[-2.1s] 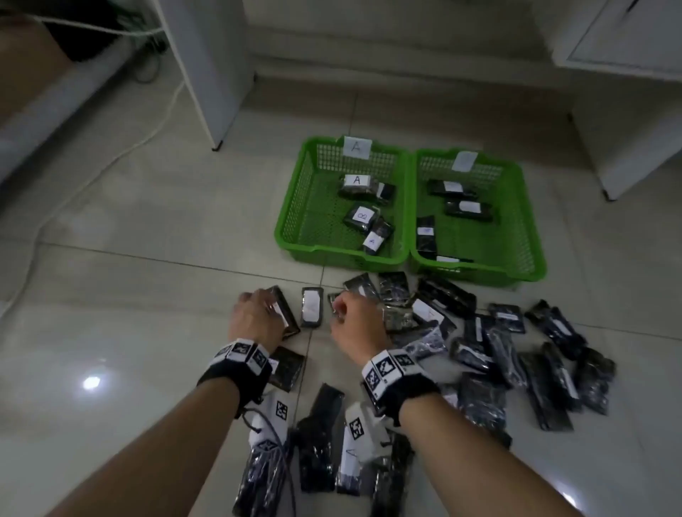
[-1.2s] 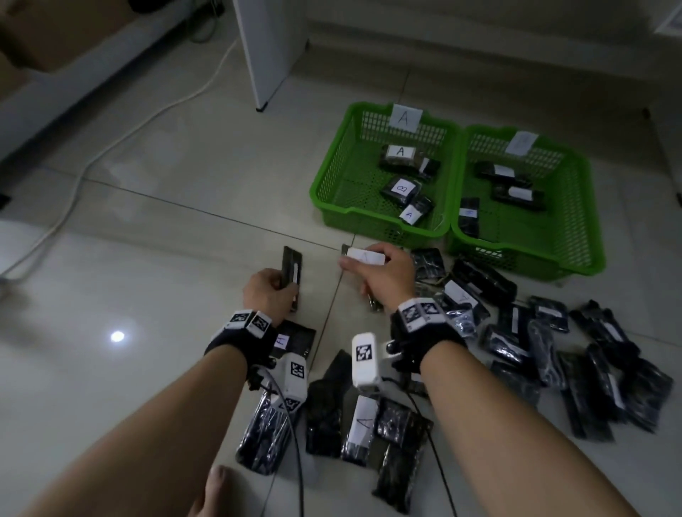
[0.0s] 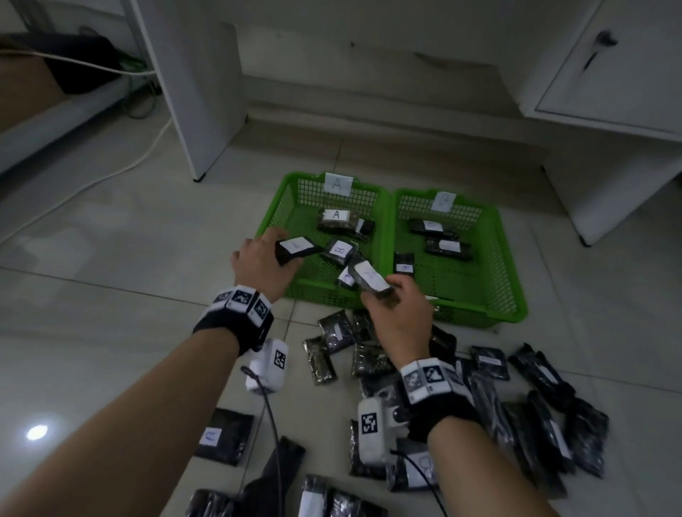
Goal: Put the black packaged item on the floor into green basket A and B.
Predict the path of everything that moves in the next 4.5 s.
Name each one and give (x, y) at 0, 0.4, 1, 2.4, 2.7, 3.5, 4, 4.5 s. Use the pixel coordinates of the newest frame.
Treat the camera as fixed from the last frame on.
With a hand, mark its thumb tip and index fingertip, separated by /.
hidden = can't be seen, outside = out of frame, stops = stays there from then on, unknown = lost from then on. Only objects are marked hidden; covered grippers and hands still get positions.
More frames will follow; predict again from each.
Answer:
black packet with white A label: (297, 247) (300, 266) stops
small black packet with white A label: (370, 277) (344, 261) (324, 282) hidden hidden hidden hidden hidden
small shiny dark packet with white label: (320, 360) (320, 360) (324, 363) (292, 254) (305, 267) hidden hidden hidden
small square dark packet labelled A: (337, 332) (337, 332) (331, 328) (354, 290) (375, 280) (348, 275) stops
flat black packet with blue A label: (222, 436) (222, 436) (222, 436) (222, 436) (222, 436) (214, 449) (218, 387) (255, 299)
slim flat black packet labelled A: (283, 464) (283, 464) (283, 464) (283, 464) (283, 464) (283, 464) (277, 408) (305, 340)
left hand: (301, 258)/(287, 238) (293, 265)/(288, 284) (332, 382)/(335, 355) (285, 271)/(289, 251) (294, 267)/(296, 273) (217, 454)/(222, 413) (244, 367)/(225, 372) (245, 299)/(245, 278)
right hand: (365, 291)/(378, 284) (346, 270)/(352, 262) (346, 311)/(345, 304) (356, 315)/(363, 292) (363, 292)/(375, 281) (273, 390)/(253, 384) (297, 435)/(304, 422) (324, 363)/(328, 337)

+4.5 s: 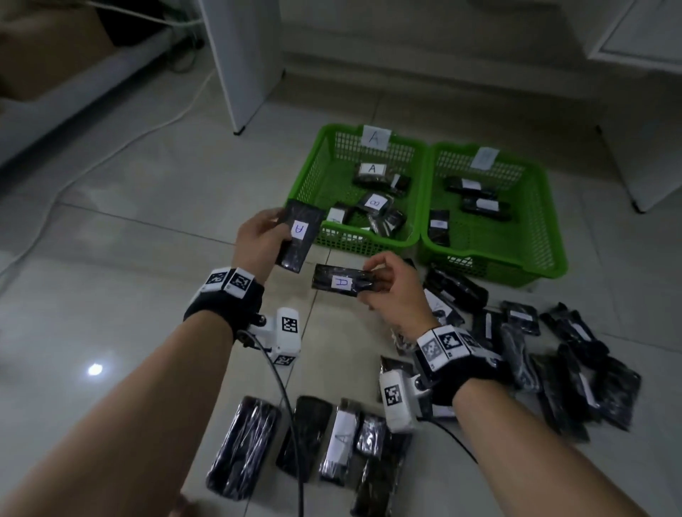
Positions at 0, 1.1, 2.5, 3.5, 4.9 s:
flat black packet with blue A label: (299, 235) (331, 212) stops
slim flat black packet labelled A: (342, 280) (386, 218) stops
thick black packet with white label: (456, 288) (456, 288) (505, 234) (499, 231) (499, 231)
shiny dark packet with blue A label: (403, 300) (403, 300) (403, 300) hidden (372, 225)
black packet with red A label: (439, 307) (439, 307) (439, 307) (439, 307) (431, 238)
left hand: (289, 237)/(290, 218) (356, 253)/(360, 250) (440, 255)/(421, 219) (428, 263)/(428, 265) (352, 225)/(360, 214)
right hand: (360, 301)/(365, 277) (408, 247)/(410, 239) (538, 233)/(530, 245) (470, 290)/(468, 283) (437, 258)/(440, 240)

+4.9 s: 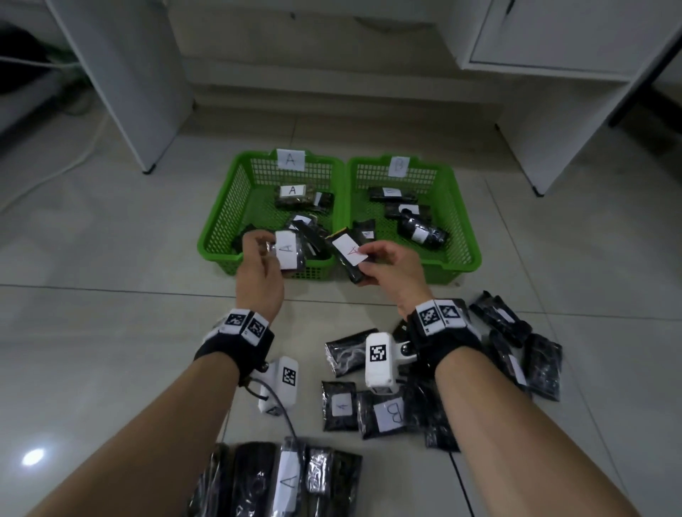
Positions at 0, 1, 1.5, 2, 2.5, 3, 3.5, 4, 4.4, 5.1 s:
black packet with red A label: (350, 252) (298, 236) (298, 236) (298, 236) (298, 236) hidden hidden hidden hidden hidden
glossy black packet with large A label: (350, 352) (363, 349) (369, 348) (340, 291) (282, 216) (250, 233) stops
square black packet with blue A label: hidden hidden (405, 333) (405, 313) (367, 282) (298, 230) stops
large glossy black packet labelled B: (211, 480) (211, 480) (211, 480) (211, 480) (211, 480) (211, 480) (211, 480) (184, 435) (166, 357) (233, 282)
oblong black packet with small A label: (252, 479) (252, 479) (252, 479) (252, 479) (252, 479) (252, 479) (252, 479) (242, 438) (247, 398) (287, 285)
left hand: (268, 252)/(273, 240) (266, 263)/(264, 254) (362, 379)/(355, 334) (330, 309)/(333, 300) (274, 231)/(265, 213) (264, 252)/(254, 234) (222, 428)/(174, 438) (202, 437)/(165, 431) (192, 349)/(186, 352) (245, 284)/(209, 273)
right hand: (359, 271)/(359, 253) (322, 260)/(325, 248) (401, 358)/(403, 329) (395, 299)/(396, 310) (368, 300)/(371, 272) (295, 258)/(311, 223) (238, 347)/(232, 336) (247, 425)/(242, 400) (262, 404)/(244, 388) (296, 297)/(289, 278)

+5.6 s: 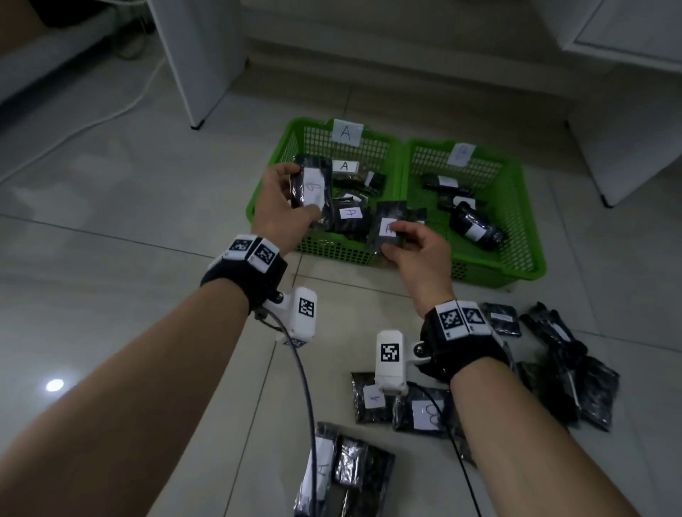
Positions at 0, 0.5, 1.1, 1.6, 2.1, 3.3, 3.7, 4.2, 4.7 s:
large glossy black packet labelled B: (312, 188) (332, 163) (465, 235) (446, 243) (446, 243) hidden hidden hidden hidden
oblong black packet with small A label: (388, 227) (356, 218) (345, 216) stops
wide black packet with large B label: (423, 413) (423, 413) (423, 413) (423, 413) (426, 396) (430, 229) stops
narrow packet with long white A label: (318, 469) (318, 469) (318, 469) (318, 469) (318, 469) (318, 469) (318, 469) (303, 476) (309, 363)
small square shiny packet labelled A: (350, 462) (350, 462) (350, 462) (350, 462) (350, 462) (350, 462) (350, 462) (374, 462) (379, 465)
long dark packet with white A label: (369, 485) (369, 485) (369, 485) (369, 485) (369, 485) (369, 485) (369, 485) (369, 485) (384, 399)
left hand: (324, 214)/(300, 174) (340, 182)/(318, 149) (467, 235)/(467, 225) (442, 344)/(421, 338) (360, 411)/(352, 377) (346, 207)/(332, 205) (364, 365)/(351, 358) (314, 452)/(304, 424) (340, 346)/(336, 343)
right hand: (382, 249)/(391, 227) (361, 230)/(364, 231) (501, 318)/(518, 302) (450, 368)/(453, 360) (419, 409)/(427, 376) (432, 232)/(443, 219) (400, 357)/(401, 357) (379, 458)/(390, 444) (357, 424)/(380, 371)

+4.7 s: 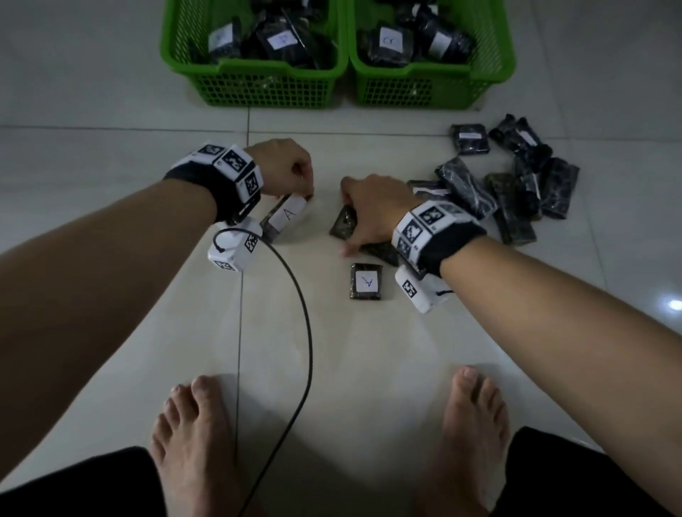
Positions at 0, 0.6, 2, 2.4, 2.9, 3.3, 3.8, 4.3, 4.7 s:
narrow packet with long white A label: (285, 215) (291, 197) (231, 36) stops
small square shiny packet labelled A: (365, 281) (365, 281) (365, 281) (379, 275) (404, 125) (373, 56) outside (291, 8) (291, 8)
long dark packet with white A label: (363, 236) (360, 172) (285, 16) (285, 16) (285, 16) (285, 16) hidden hidden hidden
glossy dark packet with black B label: (467, 188) hidden hidden (458, 176) (461, 141) (428, 87) (417, 13) (415, 28) (415, 28)
left hand: (310, 190)/(306, 189) (306, 201)/(304, 177) (335, 140)/(337, 136) (378, 298)/(378, 259) (418, 139)/(389, 120) (383, 61)/(359, 53) outside (290, 2)/(263, 6) (434, 176)/(440, 154)
right hand: (340, 254)/(354, 207) (364, 175)/(356, 143) (374, 122)/(378, 102) (444, 197)/(463, 176) (478, 132)/(450, 141) (439, 90)/(441, 71) (396, 36)/outside (415, 28)/(453, 21) (489, 158)/(517, 142)

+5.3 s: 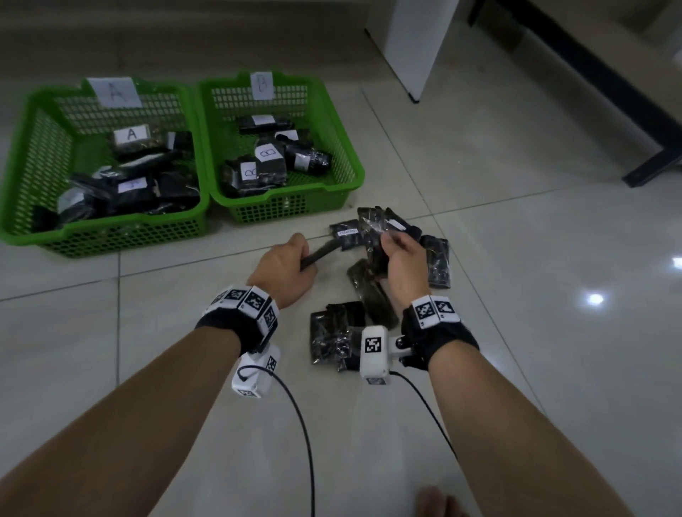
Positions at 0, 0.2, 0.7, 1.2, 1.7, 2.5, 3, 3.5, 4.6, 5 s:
long flat black packet with red A label: (322, 252) (302, 224) (252, 185) (165, 122) (153, 138) (134, 165) (134, 165) (134, 165) hidden hidden
bulky black packet with blue B label: (374, 237) (375, 218) (326, 206) (316, 148) (313, 170) (313, 170) (313, 170) (313, 170) (313, 170) hidden
long olive-black packet labelled A: (372, 293) (372, 293) (372, 293) (372, 293) (374, 285) (376, 272) (350, 255) (308, 224) (322, 171) (337, 142)
long black packet with white B label: (350, 335) (350, 335) (350, 335) (350, 335) (350, 335) (348, 337) (295, 281) (231, 221) (231, 150) (270, 154)
flat crinkled black packet labelled B: (327, 337) (327, 337) (327, 337) (327, 337) (327, 337) (327, 337) (293, 320) hidden (289, 209) (303, 184)
left hand: (311, 267)/(301, 259) (297, 253)/(283, 233) (258, 215)/(237, 175) (172, 143)/(155, 129) (174, 159)/(150, 151) (347, 355)/(344, 299) (292, 294)/(277, 279) (232, 242)/(209, 245) (242, 162)/(244, 159) (263, 177)/(276, 144)
right hand: (385, 235)/(376, 240) (376, 207)/(362, 228) (335, 198)/(325, 198) (310, 156)/(311, 156) (335, 173)/(336, 184) (385, 260)/(367, 270) (361, 235)/(342, 248) (325, 210)/(310, 220) (299, 213)/(311, 197) (315, 182)/(329, 168)

